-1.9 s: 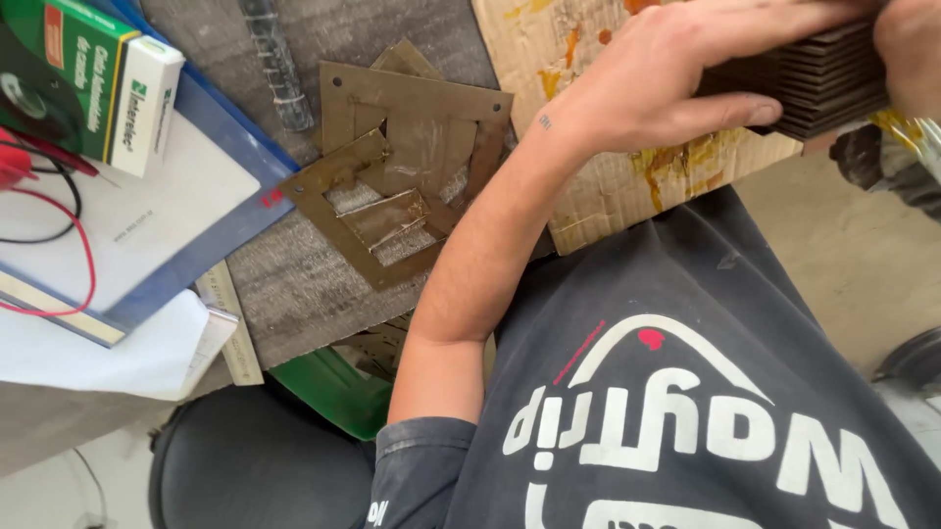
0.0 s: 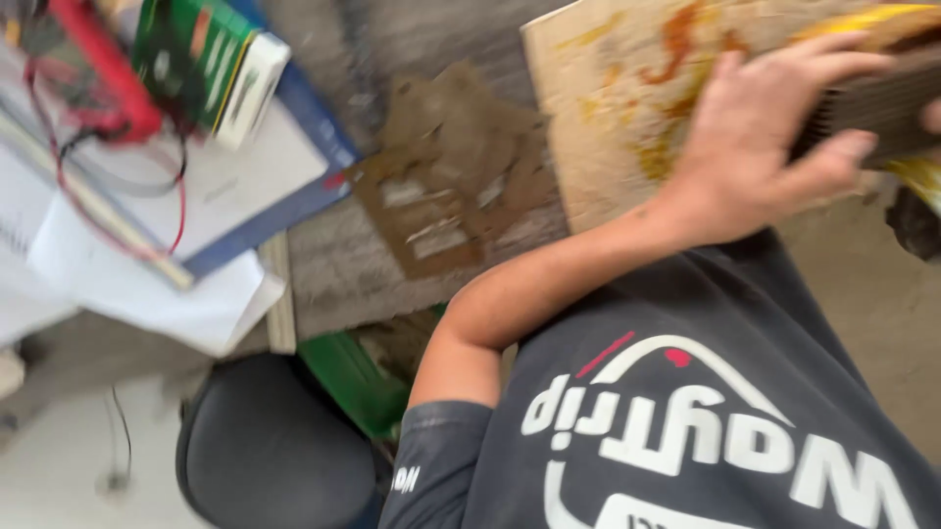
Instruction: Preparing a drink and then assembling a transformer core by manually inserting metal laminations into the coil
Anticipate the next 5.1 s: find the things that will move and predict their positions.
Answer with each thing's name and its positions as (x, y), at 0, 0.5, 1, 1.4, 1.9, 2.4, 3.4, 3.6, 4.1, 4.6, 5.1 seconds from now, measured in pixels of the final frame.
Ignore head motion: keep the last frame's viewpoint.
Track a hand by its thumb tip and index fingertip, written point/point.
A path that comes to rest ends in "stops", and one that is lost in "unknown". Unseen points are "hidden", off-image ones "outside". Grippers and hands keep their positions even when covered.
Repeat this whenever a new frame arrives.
laminated transformer core with coil and wires: (879, 103) (935, 113) (890, 121) (880, 125) (892, 86) stops
E-shaped metal lamination: (463, 125) (463, 125) (463, 125) (463, 125) (463, 125) (475, 128) outside outside outside outside outside
left hand: (858, 147)/(880, 63) (828, 175)/(848, 100) (830, 167)/(846, 103) (817, 160)/(830, 78) (579, 161)/(589, 99) (455, 126)/(424, 85) outside outside (858, 134)/(909, 109) (891, 152)/(919, 135) (875, 151)/(901, 133)

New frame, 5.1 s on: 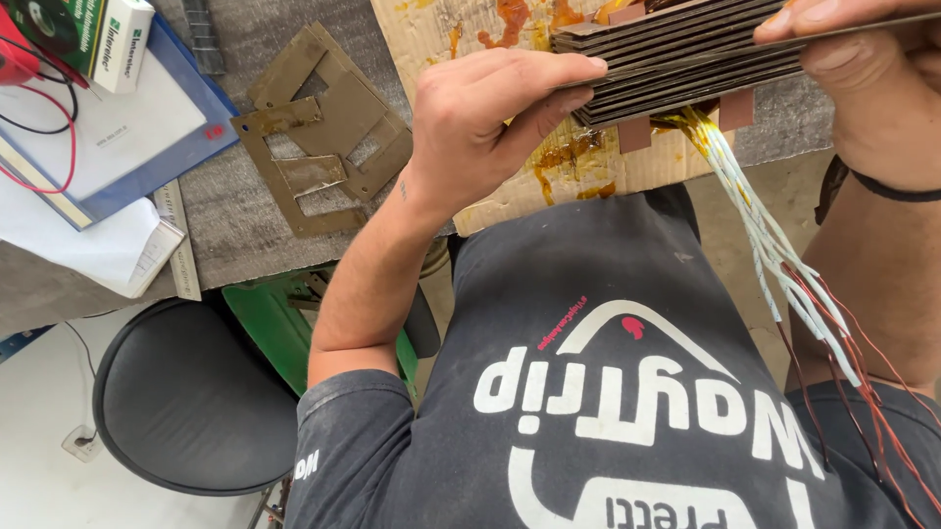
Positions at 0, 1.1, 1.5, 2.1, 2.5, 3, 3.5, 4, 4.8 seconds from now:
E-shaped metal lamination: (750, 51) (714, 85) (739, 117) (744, 132) (740, 107) (734, 95) (730, 122) (628, 162) (739, 61)
left hand: (582, 89)/(596, 72) (582, 96)/(591, 83) (571, 101)/(589, 85) (569, 102)/(589, 85) (575, 101)/(597, 82) (571, 99)/(595, 80) (560, 99)/(583, 89) (550, 106)/(560, 91) (573, 86)/(578, 72)
right hand: (826, 27)/(800, 28) (830, 50)/(815, 35) (809, 84)/(778, 72) (800, 94)/(786, 70) (829, 80)/(815, 70) (828, 77)/(810, 67) (790, 89)/(752, 92) (723, 77)/(630, 110) (801, 65)/(760, 31)

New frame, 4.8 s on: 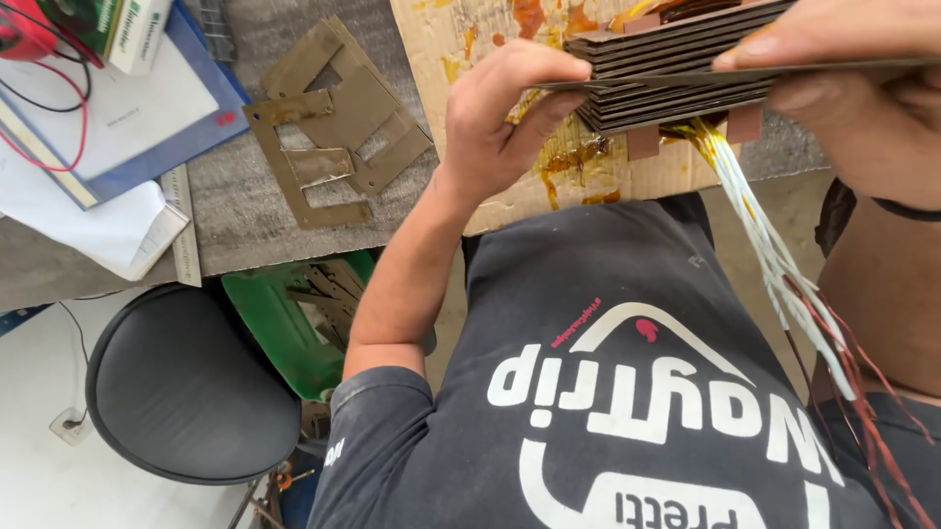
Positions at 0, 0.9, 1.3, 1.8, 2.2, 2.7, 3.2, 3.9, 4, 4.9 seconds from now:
E-shaped metal lamination: (728, 75) (675, 86) (671, 79) (663, 70) (670, 90) (657, 101) (672, 114) (648, 109) (672, 81) (436, 47)
left hand: (573, 94)/(578, 80) (539, 90)/(576, 96) (537, 93)/(576, 95) (542, 117)/(576, 97) (548, 99)/(576, 97) (557, 114)/(575, 92) (562, 101)/(574, 97) (571, 105)/(576, 102) (570, 98)/(576, 95) (390, 104)/(384, 69)
right hand: (793, 84)/(756, 49) (799, 133)/(760, 110) (819, 144)/(751, 114) (834, 166)/(741, 113) (805, 140)/(756, 128) (792, 171)/(691, 122) (751, 123)/(715, 100) (790, 111)/(770, 41) unknown

